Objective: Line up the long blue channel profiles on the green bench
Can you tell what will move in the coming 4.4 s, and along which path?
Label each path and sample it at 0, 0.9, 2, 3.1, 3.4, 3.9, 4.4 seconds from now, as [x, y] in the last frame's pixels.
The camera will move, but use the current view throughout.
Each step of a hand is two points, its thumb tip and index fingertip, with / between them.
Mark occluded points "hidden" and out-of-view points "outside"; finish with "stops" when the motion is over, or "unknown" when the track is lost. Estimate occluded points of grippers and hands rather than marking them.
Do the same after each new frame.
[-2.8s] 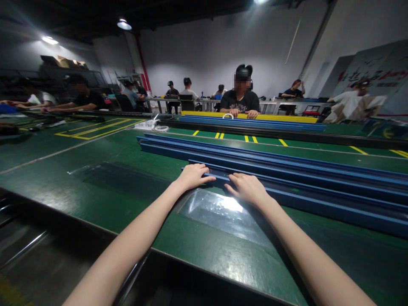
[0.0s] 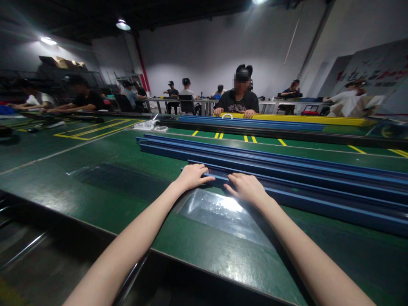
left hand: [214, 179]/[207, 174] [214, 179]/[206, 175] [214, 179]/[209, 175] [215, 179]/[206, 175] [214, 178]/[206, 175] [221, 182]/[218, 179] [245, 193]/[241, 183]
right hand: [225, 185]/[230, 183] [225, 184]/[230, 183] [225, 184]/[230, 183] [225, 184]/[229, 183] [225, 184]/[230, 183] [234, 187]/[236, 186] [268, 193]/[274, 195]

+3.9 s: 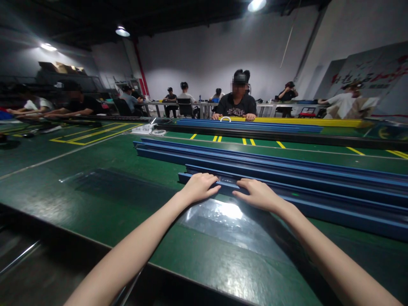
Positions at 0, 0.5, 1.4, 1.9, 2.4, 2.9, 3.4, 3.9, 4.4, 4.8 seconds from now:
long blue channel profile: [322, 210] [323, 211] [315, 205] [293, 198] [290, 198] [283, 197] [275, 193] [265, 193] [268, 192] [264, 192]
left hand: [220, 187]/[217, 184] [245, 198]/[241, 188] [238, 191]/[231, 187] [208, 183]/[202, 180] [224, 187]/[230, 185] [252, 194]/[249, 191] [227, 187]/[227, 186] [209, 181]/[209, 181] [248, 193]/[243, 188] [250, 192]/[245, 188]
right hand: [234, 193]/[236, 191] [269, 199]/[275, 200] [265, 195]/[274, 199] [239, 189]/[242, 190] [282, 199]/[289, 201] [283, 199]/[291, 203] [256, 193]/[260, 193] [234, 189]/[238, 187] [273, 194]/[279, 195] [293, 198]/[302, 202]

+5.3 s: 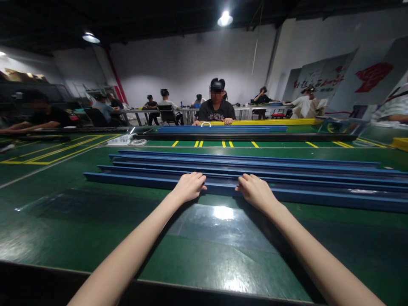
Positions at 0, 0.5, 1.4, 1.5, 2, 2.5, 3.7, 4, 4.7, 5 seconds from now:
long blue channel profile: [233, 188] [232, 187] [235, 180] [236, 178] [235, 172] [231, 169] stops
long blue channel profile: [231, 160] [231, 160] [231, 160] [231, 160] [231, 160] [231, 160] [227, 158] [226, 159] [232, 153] [228, 171]
left hand: [206, 186]/[202, 185] [201, 177]/[196, 179] [197, 170]/[197, 168] [197, 169]/[197, 168] [196, 165]/[196, 165] [197, 164]/[196, 165] [222, 147]/[215, 154] [221, 148]/[213, 154] [222, 139]/[213, 143] [215, 157]/[210, 160]
right hand: [239, 187]/[242, 187] [234, 187]/[238, 188] [235, 181]/[240, 183] [234, 180]/[239, 182] [232, 174]/[235, 176] [229, 172]/[233, 174] [228, 150]/[235, 155] [228, 152]/[237, 155] [233, 145]/[245, 145] [233, 166]/[246, 162]

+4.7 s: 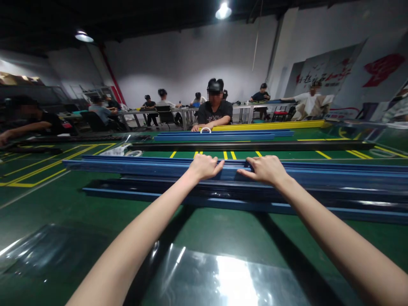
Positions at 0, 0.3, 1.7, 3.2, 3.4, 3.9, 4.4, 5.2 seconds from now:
long blue channel profile: [235, 173] [232, 197] [219, 220] [169, 213] [168, 213] [151, 212] [145, 213] [143, 216]
left hand: [224, 162]/[213, 164] [216, 189]/[210, 189] [185, 211]/[189, 204] [190, 205]/[192, 203] [188, 206]/[190, 203] [216, 215]/[214, 208] [230, 211]/[229, 205] [230, 213]/[229, 205]
right hand: [237, 171]/[250, 167] [238, 202]/[252, 192] [266, 220]/[263, 211] [259, 214]/[259, 213] [278, 215]/[277, 218] [254, 210]/[255, 215] [247, 214]/[248, 211] [246, 222]/[245, 207]

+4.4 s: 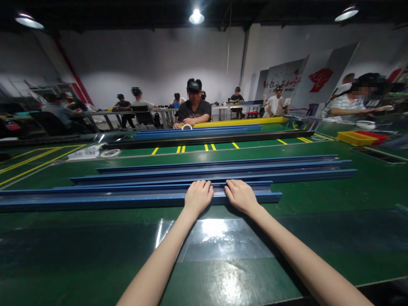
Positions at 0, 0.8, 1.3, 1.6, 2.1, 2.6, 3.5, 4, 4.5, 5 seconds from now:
long blue channel profile: [131, 199] [129, 202] [128, 202] [130, 202] [132, 202] [135, 203] stops
clear plastic film strip: [83, 248] [83, 248] [83, 248] [83, 248] [83, 248] [119, 237] [170, 209] [181, 195] stops
left hand: [211, 187]/[210, 184] [210, 188]/[210, 183] [210, 188]/[210, 183] [211, 188]/[210, 184] [211, 188]/[210, 184] [212, 190]/[213, 188] [228, 211]/[235, 198] [216, 199]/[224, 190] [217, 199]/[216, 189] [220, 203]/[221, 190]
right hand: [225, 187]/[226, 186] [224, 192]/[223, 183] [224, 209]/[227, 207] [228, 227]/[233, 216] [230, 224]/[234, 218] [230, 195]/[230, 199] [253, 178]/[258, 181] [249, 179]/[250, 180] [247, 182]/[251, 186] [240, 183]/[246, 185]

